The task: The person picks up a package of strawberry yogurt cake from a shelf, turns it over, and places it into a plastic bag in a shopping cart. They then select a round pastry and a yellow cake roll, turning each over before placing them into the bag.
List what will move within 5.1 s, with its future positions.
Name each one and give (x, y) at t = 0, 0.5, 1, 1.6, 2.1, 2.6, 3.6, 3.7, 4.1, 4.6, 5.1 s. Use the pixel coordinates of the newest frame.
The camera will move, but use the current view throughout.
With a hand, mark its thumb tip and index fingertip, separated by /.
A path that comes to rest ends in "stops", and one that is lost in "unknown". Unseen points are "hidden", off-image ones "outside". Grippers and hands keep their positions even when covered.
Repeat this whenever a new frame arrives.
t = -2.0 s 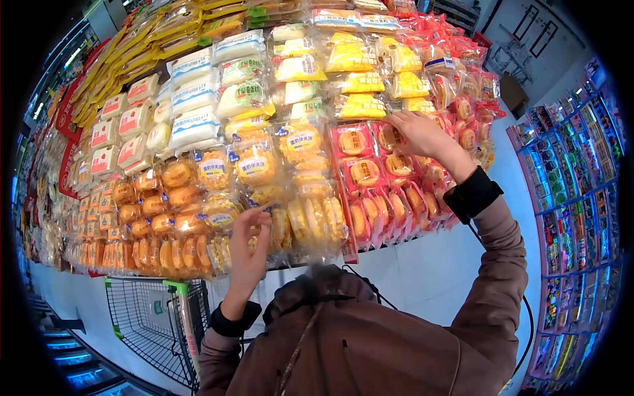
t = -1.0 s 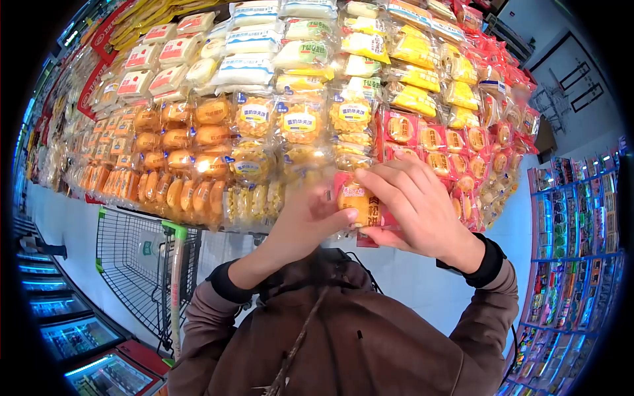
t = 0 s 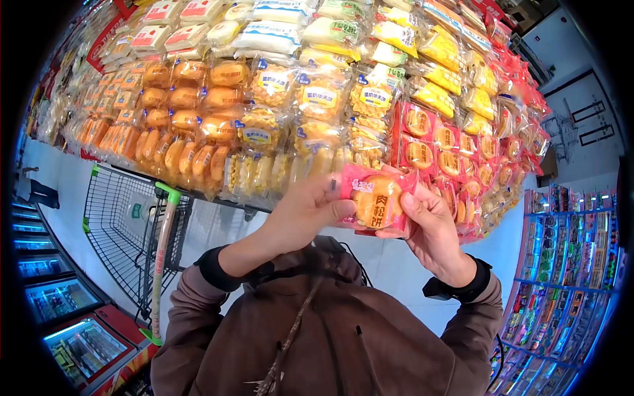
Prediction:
round pastry in pink wrapper: (377, 201) (370, 223) (194, 255) (116, 284) (103, 213) (140, 208) (148, 222) (148, 221) hidden hidden hidden
clear plastic bag of snacks: (141, 213) (141, 213) (141, 213) (141, 213) (143, 220) (167, 213) (181, 213) (182, 212) (165, 214) stops
wire shopping cart with green corners: (134, 230) (134, 230) (134, 230) (134, 230) (134, 230) (134, 230) (134, 230) (134, 230) (134, 230) (130, 237) (124, 245)
left hand: (353, 204)/(364, 183) (347, 230)/(358, 202) (183, 274)/(183, 246) (119, 298)/(114, 278) (106, 243)/(107, 242) (126, 222)/(127, 226) (129, 232)/(132, 236) (129, 231)/(131, 235) (117, 230)/(119, 235) (126, 290)/(126, 290) (150, 315)/(161, 325)
right hand: (407, 193)/(384, 173) (400, 216)/(389, 200) (202, 253)/(210, 226) (118, 290)/(114, 276) (101, 216)/(100, 214) (140, 214)/(143, 213) (143, 223)/(147, 220) (143, 221)/(147, 220) (121, 219)/(126, 221) (119, 208)/(122, 202) (148, 235)/(161, 225)

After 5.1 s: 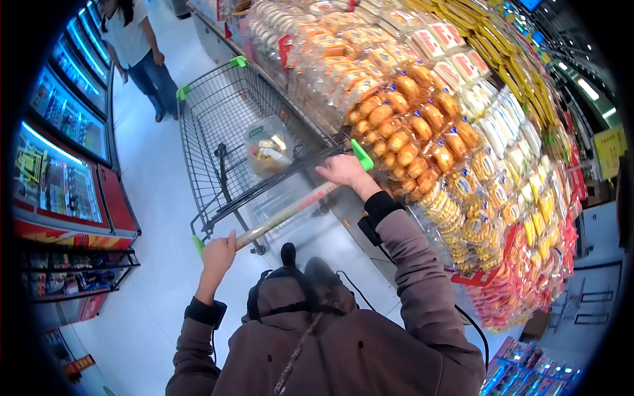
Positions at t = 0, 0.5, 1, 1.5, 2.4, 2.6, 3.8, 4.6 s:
wire shopping cart with green corners: (248, 148) (259, 161) (281, 179) (295, 200) (317, 242) (326, 252) (387, 296) (390, 283)
left hand: (233, 234)/(229, 251) (232, 250)/(227, 260) (255, 282)/(247, 289) (278, 304)/(268, 311) (353, 317)/(340, 320) (362, 321)/(348, 323) (387, 347)/(373, 351) (383, 336)/(368, 339)
right hand: (319, 169)/(333, 173) (338, 191)/(346, 194) (360, 221)/(365, 222) (376, 242)/(379, 242) (397, 272)/(401, 272) (401, 279)/(405, 279) (427, 311)/(429, 310) (423, 301)/(426, 301)

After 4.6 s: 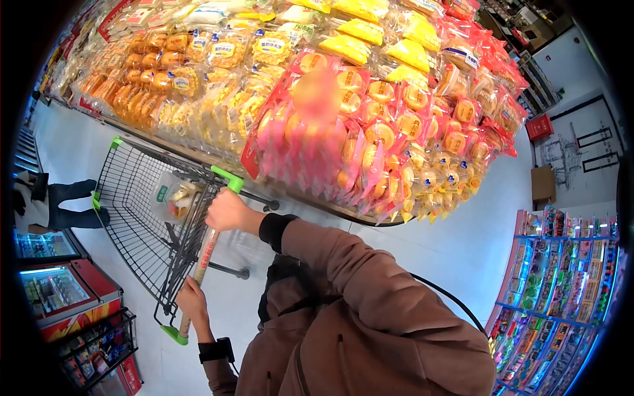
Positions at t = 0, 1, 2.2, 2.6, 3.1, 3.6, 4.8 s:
yellow cake in clear wrapper: (421, 31) (421, 31) (421, 31) (421, 31) (421, 31) (415, 32) (352, 41)
left hand: (189, 276)/(192, 284) (196, 227)/(199, 239) (206, 185)/(204, 186) (366, 139)/(369, 132) (400, 146)/(401, 141) (393, 149)/(395, 141) (382, 107)/(352, 68)
right hand: (213, 220)/(224, 219) (205, 206)/(207, 205) (473, 109)/(468, 102) (483, 62)/(485, 49) (439, 43)/(440, 17) (408, 35)/(404, 2) (372, 62)/outside

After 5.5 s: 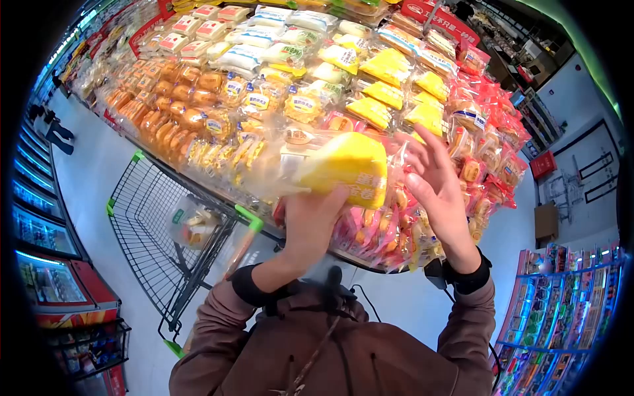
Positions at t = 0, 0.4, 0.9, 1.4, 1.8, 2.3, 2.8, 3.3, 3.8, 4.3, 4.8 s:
yellow cake in clear wrapper: (342, 168) (341, 195) (333, 217) (326, 222) (316, 241) (313, 252) (310, 255) (309, 254) (302, 256) (303, 255) (302, 244)
left hand: (343, 186)/(345, 172) (334, 215)/(337, 192) (285, 224)/(286, 199) (277, 234)/(280, 203) (281, 250)/(287, 219) (281, 250)/(294, 223) (265, 235)/(290, 220) (261, 228)/(289, 221) (253, 236)/(280, 224) (250, 232)/(279, 220) (262, 235)/(278, 220)
right hand: (404, 177)/(416, 126) (374, 204)/(355, 190) (361, 226)/(356, 197) (356, 226)/(349, 199) (342, 259)/(328, 218) (340, 236)/(319, 220) (352, 231)/(325, 212) (351, 226)/(323, 217) (349, 230)/(321, 215) (351, 229)/(321, 213) (344, 228)/(321, 210)

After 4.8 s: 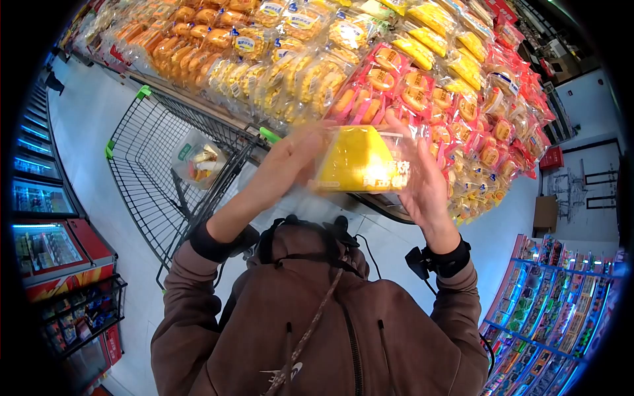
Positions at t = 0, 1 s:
left hand: (319, 139)/(334, 128) (324, 165)/(325, 135)
right hand: (422, 137)/(388, 120) (412, 150)/(391, 126)

